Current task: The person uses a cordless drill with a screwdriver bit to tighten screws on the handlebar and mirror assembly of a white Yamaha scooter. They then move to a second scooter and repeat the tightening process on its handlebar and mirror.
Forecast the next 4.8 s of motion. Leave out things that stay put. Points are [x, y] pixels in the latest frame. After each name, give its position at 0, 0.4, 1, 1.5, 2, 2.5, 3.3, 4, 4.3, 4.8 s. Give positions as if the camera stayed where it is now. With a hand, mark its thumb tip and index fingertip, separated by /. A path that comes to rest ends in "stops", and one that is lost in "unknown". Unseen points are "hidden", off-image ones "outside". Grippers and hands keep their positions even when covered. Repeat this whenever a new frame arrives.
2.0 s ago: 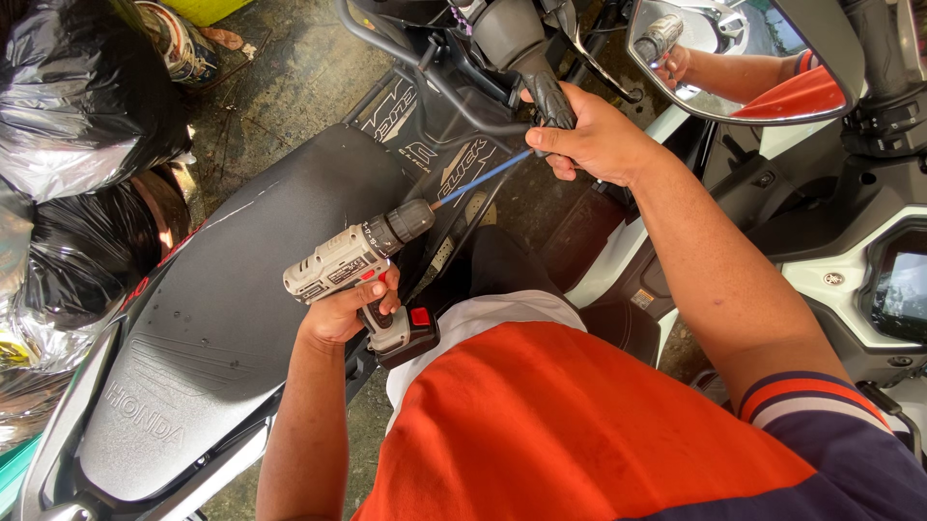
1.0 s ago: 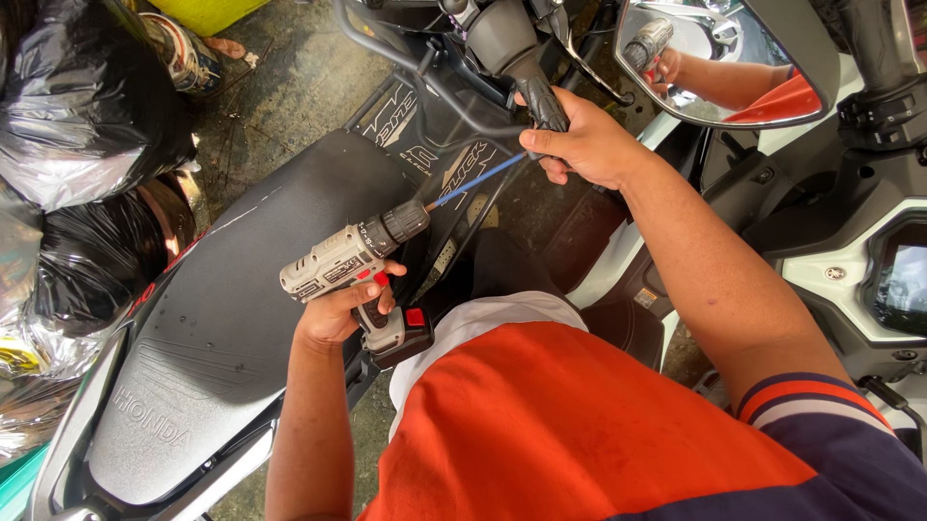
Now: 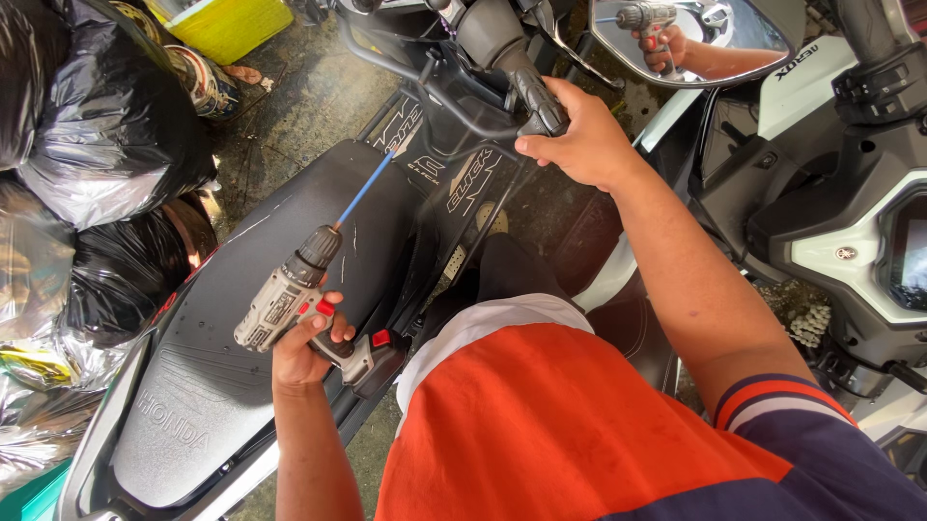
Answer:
cordless drill with blue bit: [290, 294] [302, 302] [311, 300] [323, 290] [325, 290] [333, 290] [366, 268] [364, 264] [362, 263] [361, 254]
black scooter throttle grip: [539, 101] [537, 97] [538, 92] [529, 87] [531, 84] [529, 85] [535, 95] [537, 98] [537, 99] [533, 85]
left hand: [322, 320]/[322, 278] [333, 325]/[331, 283] [344, 323]/[342, 283] [356, 315]/[354, 273] [354, 316]/[353, 275] [362, 315]/[362, 274] [394, 298]/[394, 263] [391, 294]/[395, 260] [390, 292]/[391, 256] [387, 281]/[395, 249]
right hand: [520, 143]/[525, 91] [519, 137]/[528, 102] [534, 124]/[522, 111] [482, 87]/outside [491, 95]/outside [506, 103]/[569, 22] [533, 129]/[515, 111] [535, 128]/[516, 110] [534, 128]/[515, 114] [514, 124]/[521, 103]

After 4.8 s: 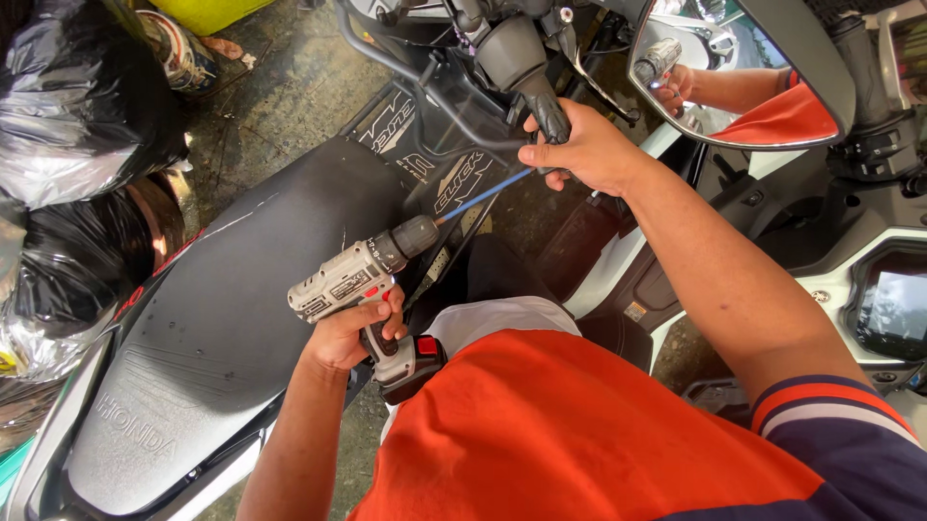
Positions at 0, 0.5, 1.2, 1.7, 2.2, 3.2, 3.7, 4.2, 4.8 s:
cordless drill with blue bit: [359, 274] [356, 268] [349, 268] [436, 327] [576, 290] [595, 261] [594, 254] [592, 263] [580, 262]
left hand: [386, 304]/[395, 269] [379, 304]/[392, 268] [366, 307]/[377, 268] [456, 359]/[458, 324] [552, 154]/[540, 180] [582, 115]/[556, 131] [570, 120]/[549, 131] [611, 190]/[583, 161] [597, 182]/[565, 168]
right hand: [526, 152]/[533, 129] [526, 149]/[529, 129] [548, 239]/[541, 197] [583, 319]/[534, 277] [653, 240]/[643, 270] [635, 202]/[631, 231] [636, 192]/[635, 221] [630, 206]/[628, 235] [618, 208]/[617, 237]

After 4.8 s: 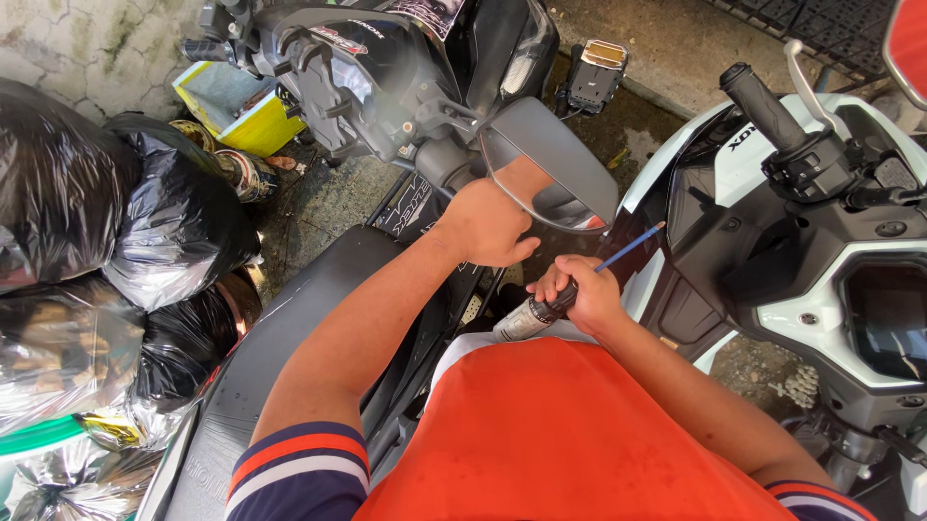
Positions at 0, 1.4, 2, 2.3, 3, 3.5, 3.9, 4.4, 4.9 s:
cordless drill with blue bit: [536, 313] [538, 307] [534, 308] [528, 308] [523, 296] [524, 296] [523, 297] [531, 294] [534, 295]
left hand: [531, 244]/[506, 234] [534, 251]/[509, 229] [537, 249]/[510, 229] [518, 231]/[509, 210] [507, 224]/[492, 248] [509, 223]/[496, 239] [532, 221]/[522, 211] [538, 227]/[513, 222] [534, 217]/[529, 201]
right hand: [563, 261]/[566, 287] [565, 254]/[566, 281] [561, 252]/[562, 279] [556, 240]/[548, 265] [520, 225]/[504, 240] [520, 222]/[505, 242] [521, 229]/[513, 248] [536, 233]/[523, 240] [540, 234]/[536, 238]

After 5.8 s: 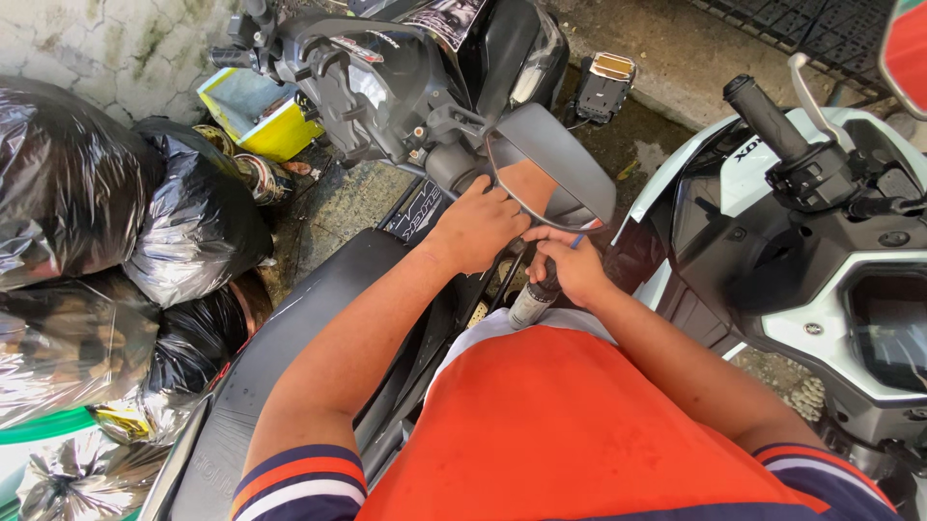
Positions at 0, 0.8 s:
left hand: [492, 242]/[514, 228] [548, 240]/[543, 205]

